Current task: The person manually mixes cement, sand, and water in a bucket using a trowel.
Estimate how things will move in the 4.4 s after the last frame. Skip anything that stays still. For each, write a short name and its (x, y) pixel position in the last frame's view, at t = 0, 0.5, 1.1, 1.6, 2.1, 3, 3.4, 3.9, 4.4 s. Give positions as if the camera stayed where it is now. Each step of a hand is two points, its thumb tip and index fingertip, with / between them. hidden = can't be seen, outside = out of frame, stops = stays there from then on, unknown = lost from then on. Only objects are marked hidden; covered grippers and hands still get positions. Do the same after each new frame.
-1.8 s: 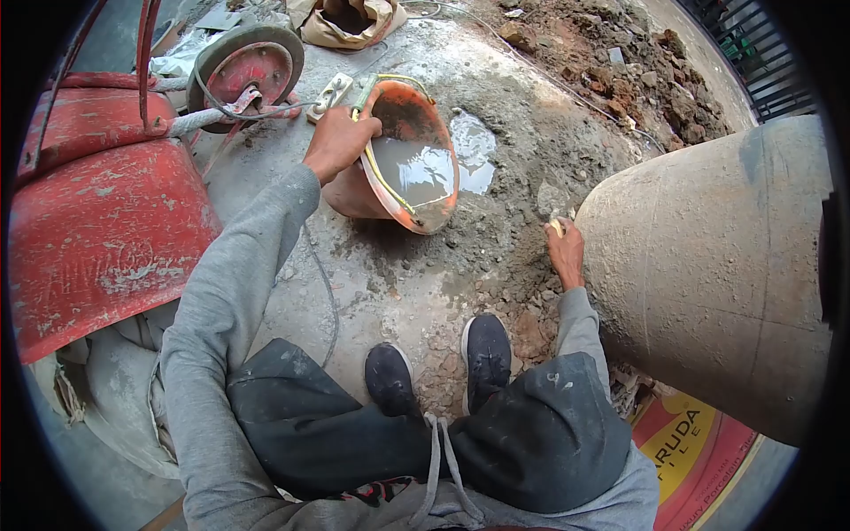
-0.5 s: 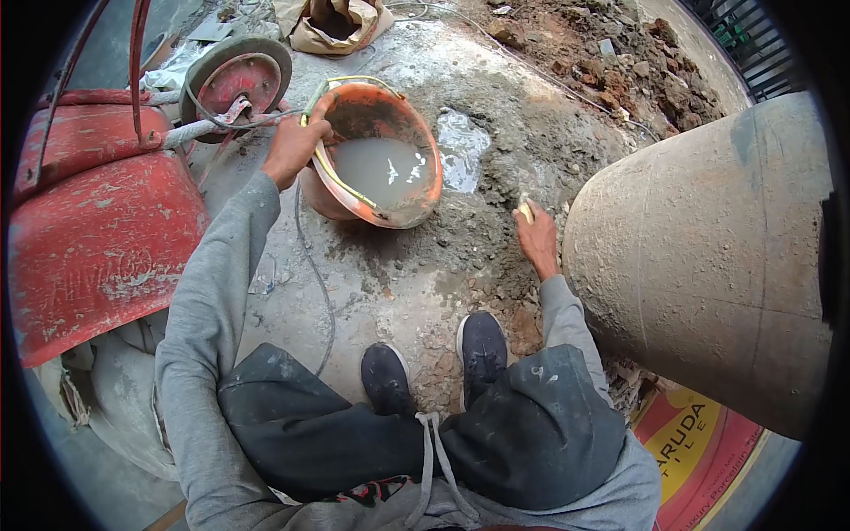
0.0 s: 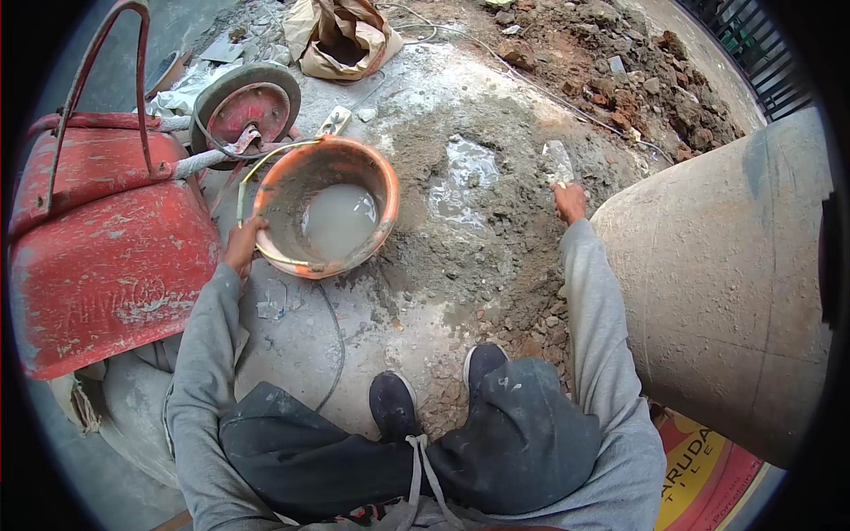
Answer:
wooden-handled trowel: (560, 173) (545, 155) (524, 130) (491, 123) (458, 123) (512, 121) (481, 137) (515, 165) (446, 284)
right hand: (554, 184)/(559, 192) (545, 167)/(554, 158) (533, 140)/(539, 136) (509, 134)/(516, 128) (477, 130)/(483, 124) (520, 135)/(526, 136) (503, 150)/(510, 144) (526, 181)/(535, 176) (479, 288)/(482, 291)

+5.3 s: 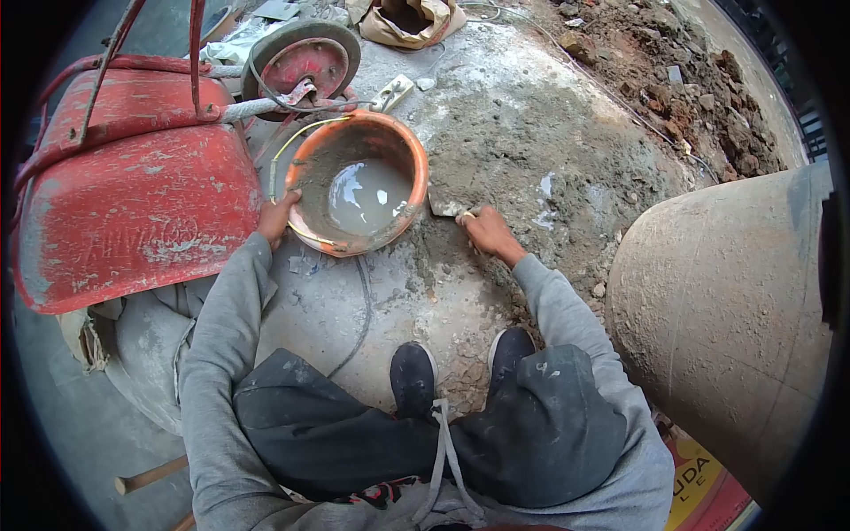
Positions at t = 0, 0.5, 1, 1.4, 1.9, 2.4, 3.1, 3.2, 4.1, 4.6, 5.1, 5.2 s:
orange plastic bucket: (356, 183) (356, 182) (356, 185) (354, 186) (355, 185) (356, 184) (360, 180) (360, 177) (454, 155) (473, 141) (386, 155) (374, 162)
wooden-handled trowel: (452, 211) (437, 206) (481, 160) (438, 122) (513, 123) (607, 162) (544, 190) (550, 175) (585, 266) (552, 279) (588, 213) (575, 207)
left hand: (297, 193)/(299, 199) (298, 192)/(299, 195) (297, 193)/(299, 195) (297, 194)/(300, 197) (298, 194)/(300, 199) (299, 190)/(302, 191) (301, 189)/(304, 191) (302, 183)/(304, 184) (411, 120)/(404, 114) (424, 106)/(420, 100) (324, 163)/(322, 154) (315, 171)/(313, 160)
right hand: (463, 221)/(472, 231) (445, 206)/(452, 215) (479, 168)/(471, 177) (433, 135)/(436, 148) (526, 131)/(514, 133) (599, 186)/(612, 185) (561, 215)/(566, 207) (569, 211)/(576, 203) (580, 278)/(590, 268) (561, 290)/(556, 295) (577, 220)/(578, 220) (572, 217)/(572, 218)

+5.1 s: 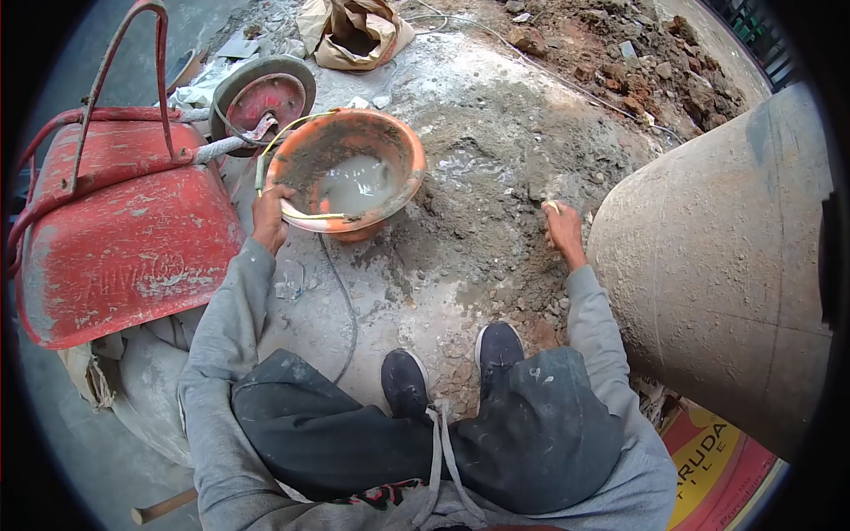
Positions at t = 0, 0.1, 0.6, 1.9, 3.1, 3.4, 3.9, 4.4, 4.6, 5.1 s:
orange plastic bucket: (345, 174) (336, 182) (329, 196) (322, 210) (311, 220) (311, 221) (312, 222) (316, 209) (328, 198) (388, 181)
wooden-handled trowel: (550, 199) (536, 195) (533, 203) (514, 209) (432, 269) (469, 218) (436, 196) (499, 187) (483, 205) (496, 281)
left hand: (290, 189)/(287, 182) (283, 198)/(280, 188) (276, 217)/(275, 211) (275, 237)/(276, 232) (265, 249)/(268, 248) (266, 249)/(270, 247) (266, 252)/(271, 250) (268, 231)/(270, 225) (278, 209)/(279, 207) (347, 166)/(344, 161)
right hand: (540, 207)/(542, 208) (533, 206)/(535, 206) (532, 209)/(531, 213) (517, 217)/(523, 213) (453, 272)/(457, 282) (486, 228)/(473, 241) (451, 198)/(438, 208) (510, 217)/(515, 197) (502, 238)/(504, 217) (517, 293)/(516, 296)

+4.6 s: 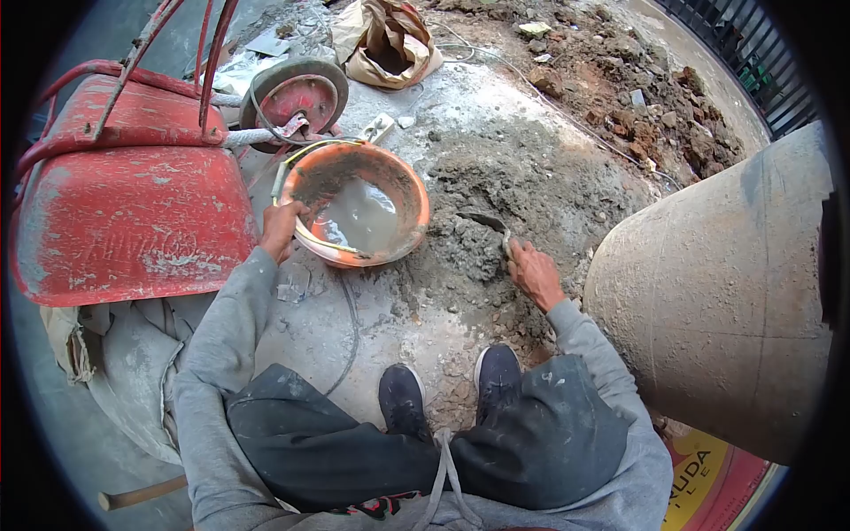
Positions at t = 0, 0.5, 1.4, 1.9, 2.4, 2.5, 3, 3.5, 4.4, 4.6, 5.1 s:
orange plastic bucket: (355, 204) (421, 196) (343, 200) (335, 210) (333, 215) (332, 217) stops
wooden-handled trowel: (499, 231) (505, 302) (484, 231) (504, 222) (551, 232) (570, 234) (518, 243) (494, 241) (538, 295) (517, 276) (554, 226)
left hand: (304, 207)/(304, 206) (384, 175)/(380, 171) (292, 211)/(292, 208) (285, 234)/(285, 222) (284, 237)/(285, 231) (284, 243)/(285, 237) (282, 244)/(283, 239) (280, 244)/(280, 239) (281, 247)/(283, 244) stops
right hand: (514, 263)/(517, 244) (525, 315)/(522, 319) (501, 242)/(486, 254) (507, 241)/(516, 238) (546, 246)/(552, 251) (562, 241)/(562, 252) (521, 268)/(533, 260) (500, 279)/(512, 272) (536, 289)/(531, 303) (519, 272)/(515, 287) (549, 262)/(558, 266)

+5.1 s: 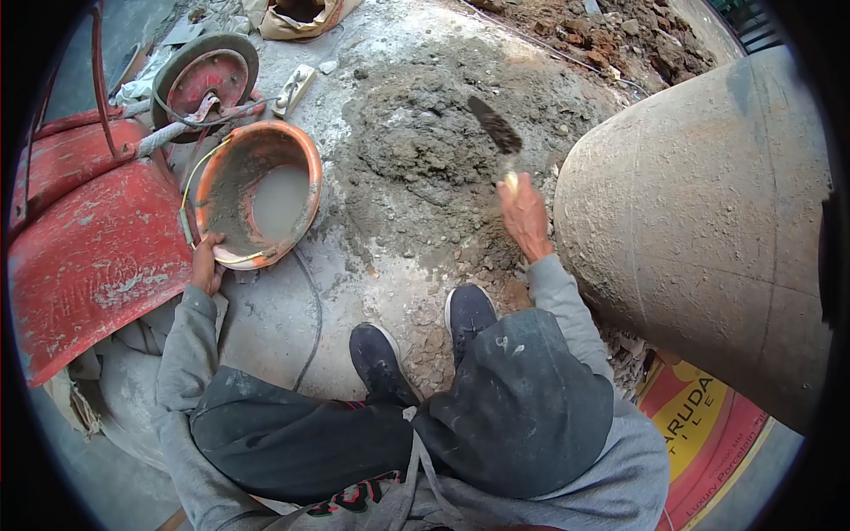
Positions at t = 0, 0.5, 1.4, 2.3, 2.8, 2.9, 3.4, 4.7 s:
wooden-handled trowel: (503, 146) (460, 258) (443, 207) (519, 171) (471, 119) (474, 95) (522, 182) (363, 216)
right hand: (503, 187)/(515, 191) (462, 248)/(464, 264) (470, 236)/(479, 228) (529, 189)/(540, 204) (484, 154)/(497, 148) (480, 133)/(491, 126) (513, 195)/(516, 198) (377, 213)/(386, 228)

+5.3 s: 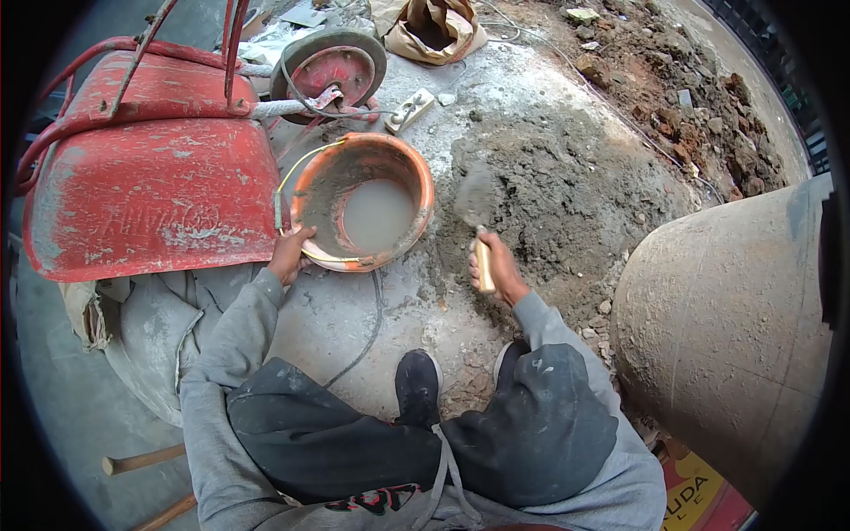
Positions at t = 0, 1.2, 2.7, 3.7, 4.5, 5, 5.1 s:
wooden-handled trowel: (478, 227) (522, 232) (558, 242) (576, 245) (563, 214) (549, 255) (554, 235)
right hand: (480, 232)/(472, 247) (524, 245)/(530, 261) (564, 258)/(573, 254) (571, 259)/(574, 268) (572, 239)/(578, 233) (553, 273)/(561, 269) (559, 275)/(566, 274)

